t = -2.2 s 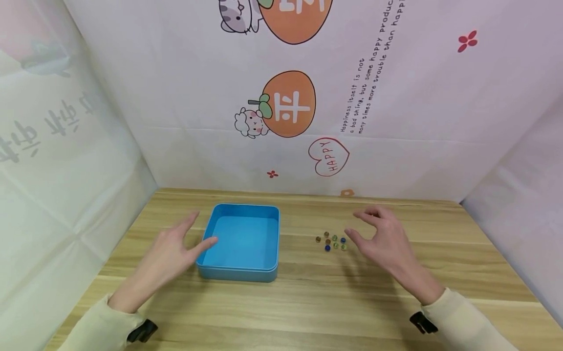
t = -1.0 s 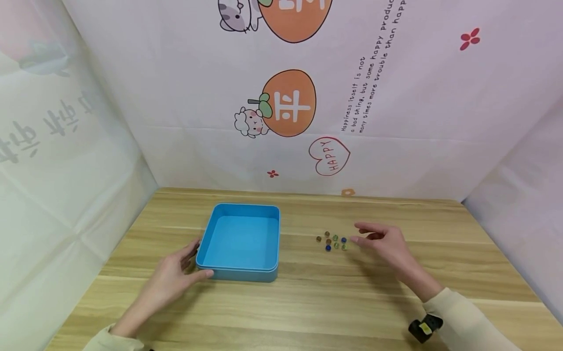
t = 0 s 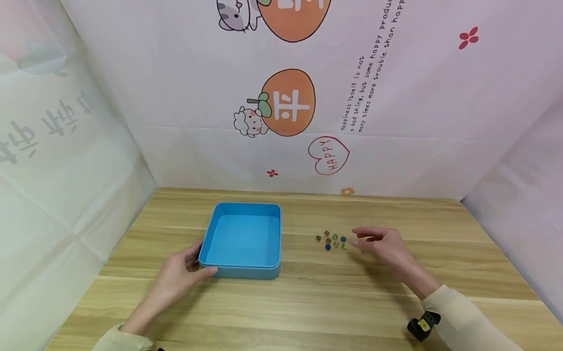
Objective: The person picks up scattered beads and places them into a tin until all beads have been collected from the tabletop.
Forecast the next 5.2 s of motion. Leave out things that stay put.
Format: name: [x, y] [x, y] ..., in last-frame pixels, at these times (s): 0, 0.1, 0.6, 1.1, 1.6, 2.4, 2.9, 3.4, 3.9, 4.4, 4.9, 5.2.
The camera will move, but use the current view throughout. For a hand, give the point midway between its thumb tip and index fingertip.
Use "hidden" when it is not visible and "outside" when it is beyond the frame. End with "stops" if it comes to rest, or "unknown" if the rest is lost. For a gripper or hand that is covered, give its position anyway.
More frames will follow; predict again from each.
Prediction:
right hand: [358, 236] [358, 235] [356, 236] [359, 237] [358, 237] [354, 238] [353, 241] [352, 245] stops

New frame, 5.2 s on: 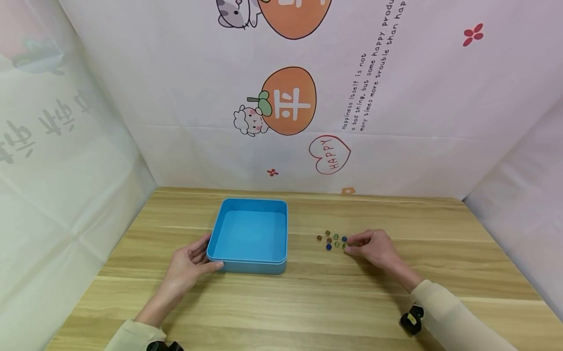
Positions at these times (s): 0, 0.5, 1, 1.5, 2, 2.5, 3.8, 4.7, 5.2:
green glass bead: [344, 246] [344, 246] [345, 237] [341, 230] [332, 221] [320, 215] [289, 204] [263, 208] [253, 213]
right hand: [351, 248] [352, 248] [352, 240] [347, 232] [339, 222] [325, 216] [294, 206] [269, 208] [260, 214]

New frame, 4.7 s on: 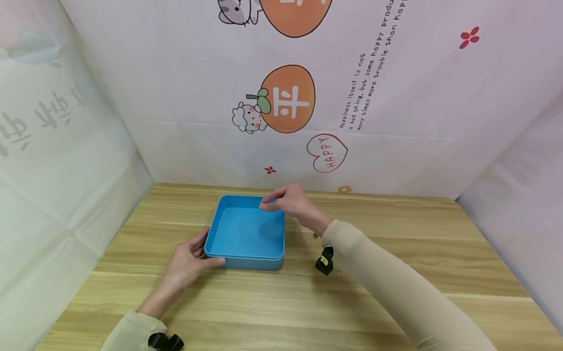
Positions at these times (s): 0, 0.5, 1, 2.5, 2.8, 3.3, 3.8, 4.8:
green glass bead: [261, 206] [251, 211] [245, 215] [246, 228] stops
right hand: [267, 206] [257, 212] [252, 215] [276, 210] [302, 213] [327, 221] [340, 225] [352, 223]

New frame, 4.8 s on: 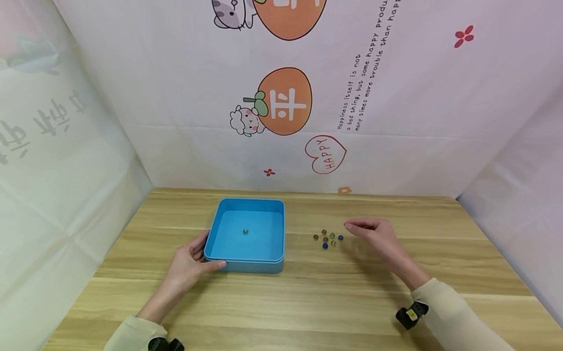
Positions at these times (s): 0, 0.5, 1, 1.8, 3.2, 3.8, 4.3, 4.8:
right hand: [351, 224] [353, 223] [352, 227] [350, 230] [348, 236] stops

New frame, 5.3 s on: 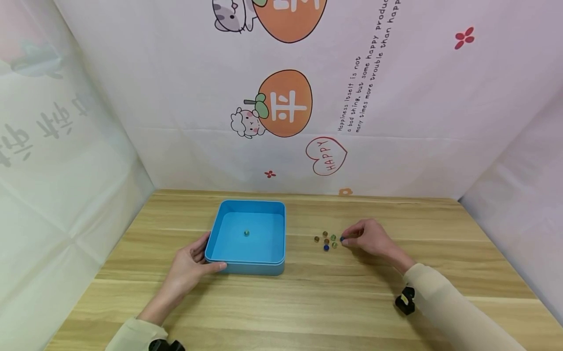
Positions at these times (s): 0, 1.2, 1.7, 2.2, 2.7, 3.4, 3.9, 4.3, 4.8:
blue glass bead: [342, 239] [340, 230] [339, 225] [333, 221] [325, 216] [306, 210] [294, 207] [285, 207] [271, 206]
right hand: [348, 241] [346, 231] [345, 228] [340, 224] [331, 219] [312, 213] [300, 211] [291, 209] [277, 210]

